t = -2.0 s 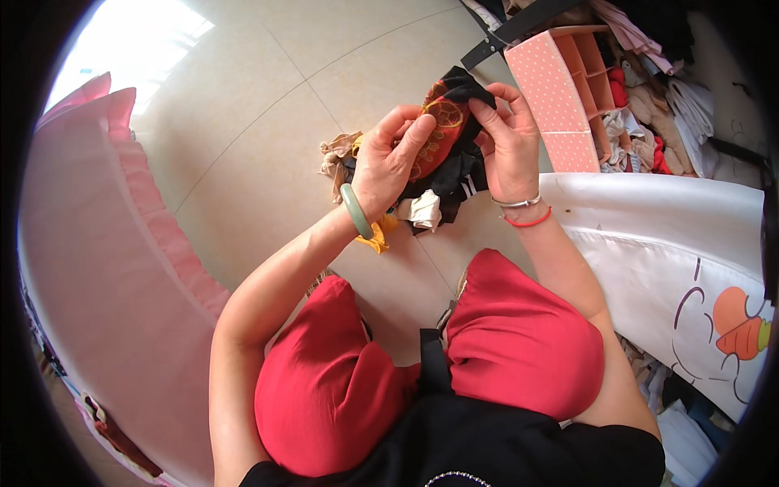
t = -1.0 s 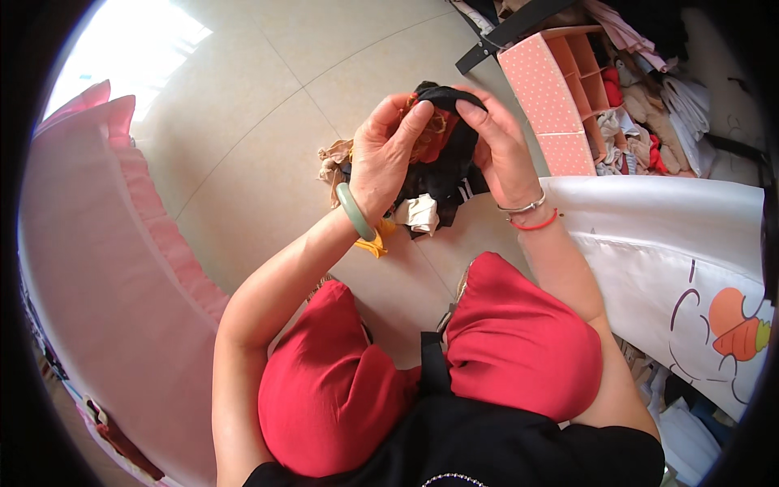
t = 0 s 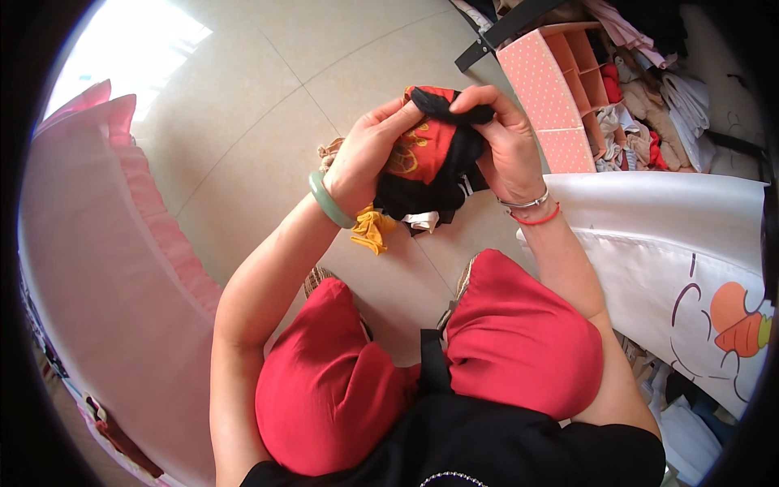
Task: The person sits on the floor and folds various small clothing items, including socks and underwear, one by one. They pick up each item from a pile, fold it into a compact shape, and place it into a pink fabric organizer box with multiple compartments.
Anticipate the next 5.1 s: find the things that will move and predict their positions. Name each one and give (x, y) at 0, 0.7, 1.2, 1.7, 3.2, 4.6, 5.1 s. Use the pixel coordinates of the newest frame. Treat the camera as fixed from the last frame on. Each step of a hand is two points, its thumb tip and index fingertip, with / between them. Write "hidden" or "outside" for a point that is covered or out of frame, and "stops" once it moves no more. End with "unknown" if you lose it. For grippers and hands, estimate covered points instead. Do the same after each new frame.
black and red sock with gold pattern: (432, 140) (437, 127) (441, 138) (441, 150) (429, 120) (408, 100) (424, 120)
left hand: (417, 99)/(435, 104) (425, 112)/(435, 102) (431, 120)/(444, 117) (436, 123)/(446, 120) (419, 102)/(408, 86) (394, 91)/(377, 68) (417, 105)/(405, 78)
right hand: (469, 116)/(458, 101) (482, 102)/(466, 82) (453, 117)/(453, 99) (467, 128)/(452, 109) (448, 138)/(449, 103) (458, 135)/(482, 93) (430, 147)/(425, 133)

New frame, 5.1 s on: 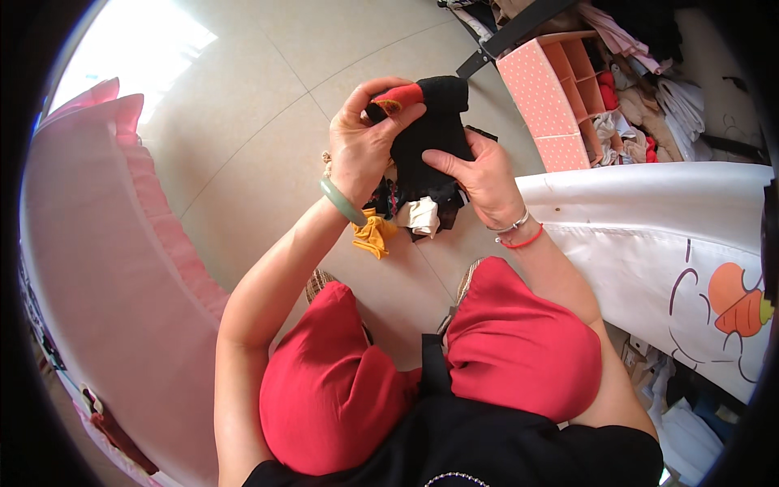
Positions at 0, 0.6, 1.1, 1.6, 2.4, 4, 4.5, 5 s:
black and red sock with gold pattern: (427, 125) (445, 113) (432, 110) (447, 122) (567, 83) (613, 93) (597, 98) (584, 89)
left hand: (421, 111)/(410, 86) (421, 138)/(433, 103) (417, 113)/(425, 108) (411, 96)/(425, 86) (554, 92)/(562, 62) (620, 129)/(602, 97) (592, 140)/(597, 114) (587, 136)/(591, 107)
right hand: (432, 151)/(428, 139) (489, 116)/(458, 115) (453, 148)/(440, 104) (446, 152)/(436, 89) (591, 105)/(583, 71) (616, 88)/(616, 86) (597, 90)/(593, 92) (584, 96)/(581, 86)

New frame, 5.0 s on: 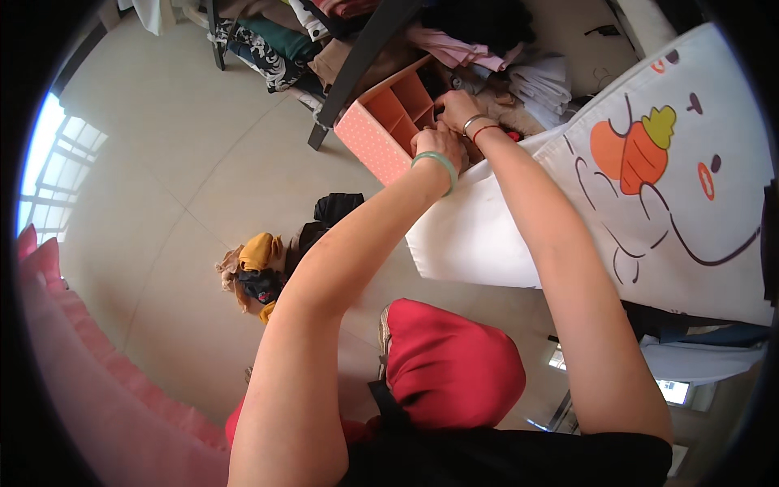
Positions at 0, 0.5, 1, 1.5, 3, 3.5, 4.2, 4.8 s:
left hand: (448, 160)/(446, 128) (450, 165)/(447, 130) (434, 137)/(445, 106) (435, 138)/(441, 116) (376, 106)/(404, 119) (473, 152)/(468, 131) (461, 162)/(460, 147) (467, 168)/(461, 151)
right hand: (440, 116)/(435, 105) (448, 113)/(447, 104) (448, 114)/(443, 108) (440, 112)/(440, 110) (542, 129)/(506, 104) (534, 129)/(500, 118) (471, 132)/(482, 132) (457, 135)/(472, 134)

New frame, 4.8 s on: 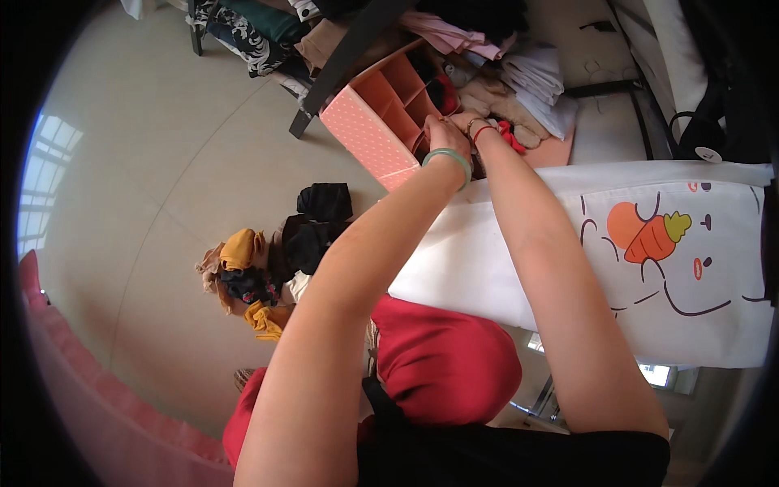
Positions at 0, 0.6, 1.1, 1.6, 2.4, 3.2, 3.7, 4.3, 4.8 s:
white rolled sock: hidden (467, 119) (474, 126) (471, 119) (335, 230) (352, 235) stops
cream sock: hidden hidden (469, 150) (466, 151) (317, 267) (320, 261) stops
left hand: (451, 154)/(444, 137) (455, 149)/(449, 144) (448, 142)/(445, 137) (449, 166)/(438, 119) (327, 259)/(322, 205) (357, 203)/(349, 184) (420, 189)/(428, 182) (452, 98)/(436, 119) (436, 87)/(439, 97)
right hand: (437, 123)/(451, 122) (470, 112)/(475, 120) (474, 122)/(481, 133) (466, 118)/(461, 103) (340, 237)/(330, 219) (381, 152)/(375, 162) (425, 140)/(430, 140) (410, 132)/(405, 128) (458, 100)/(441, 104)

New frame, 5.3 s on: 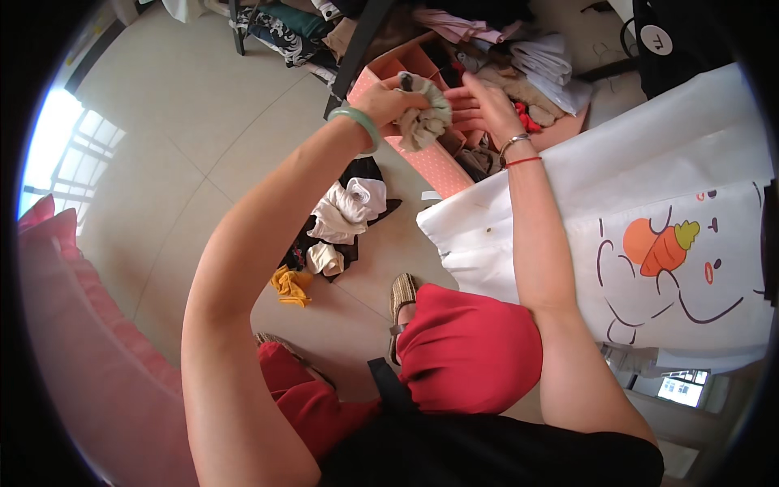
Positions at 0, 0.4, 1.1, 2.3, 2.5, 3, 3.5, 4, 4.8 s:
pale green frilly sock: (424, 113) (407, 132) (322, 254) hidden hidden hidden hidden hidden hidden
left hand: (428, 100)/(429, 93) (422, 113)/(414, 118) (338, 243)/(324, 188) unknown
right hand: (459, 84)/(444, 101) (436, 127)/(437, 120) (350, 213)/(360, 208) unknown

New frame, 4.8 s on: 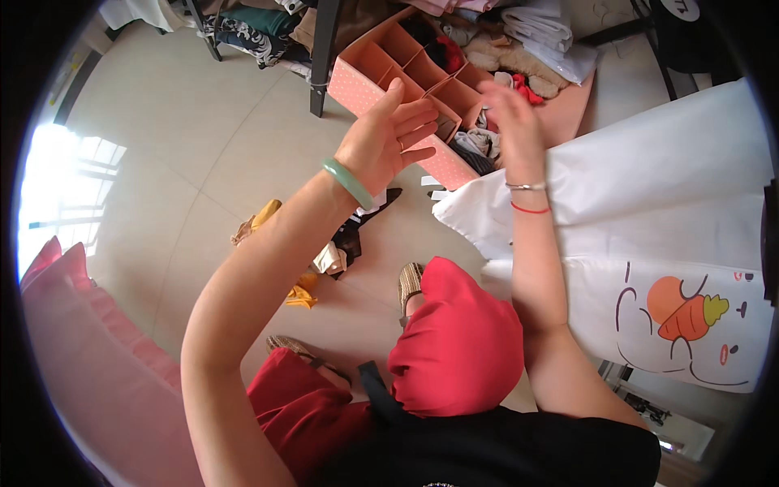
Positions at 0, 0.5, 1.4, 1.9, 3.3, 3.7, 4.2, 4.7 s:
brown sock: (446, 127) (432, 115) (424, 112) (441, 103) (313, 246) stops
left hand: (396, 78)/(427, 104) (394, 66)/(421, 88) (401, 68)/(417, 82) (394, 65)/(412, 73) (307, 239)/(309, 227) (313, 257)/(303, 241) (305, 230)/(306, 216) (310, 235)/(314, 220)
right hand: (499, 96)/(486, 87) (434, 124)/(437, 113) (433, 117)/(428, 111) (449, 93)/(444, 88) (342, 230)/(337, 212) (346, 223)/(345, 204) (355, 161)/(353, 147) (360, 163)/(365, 150)

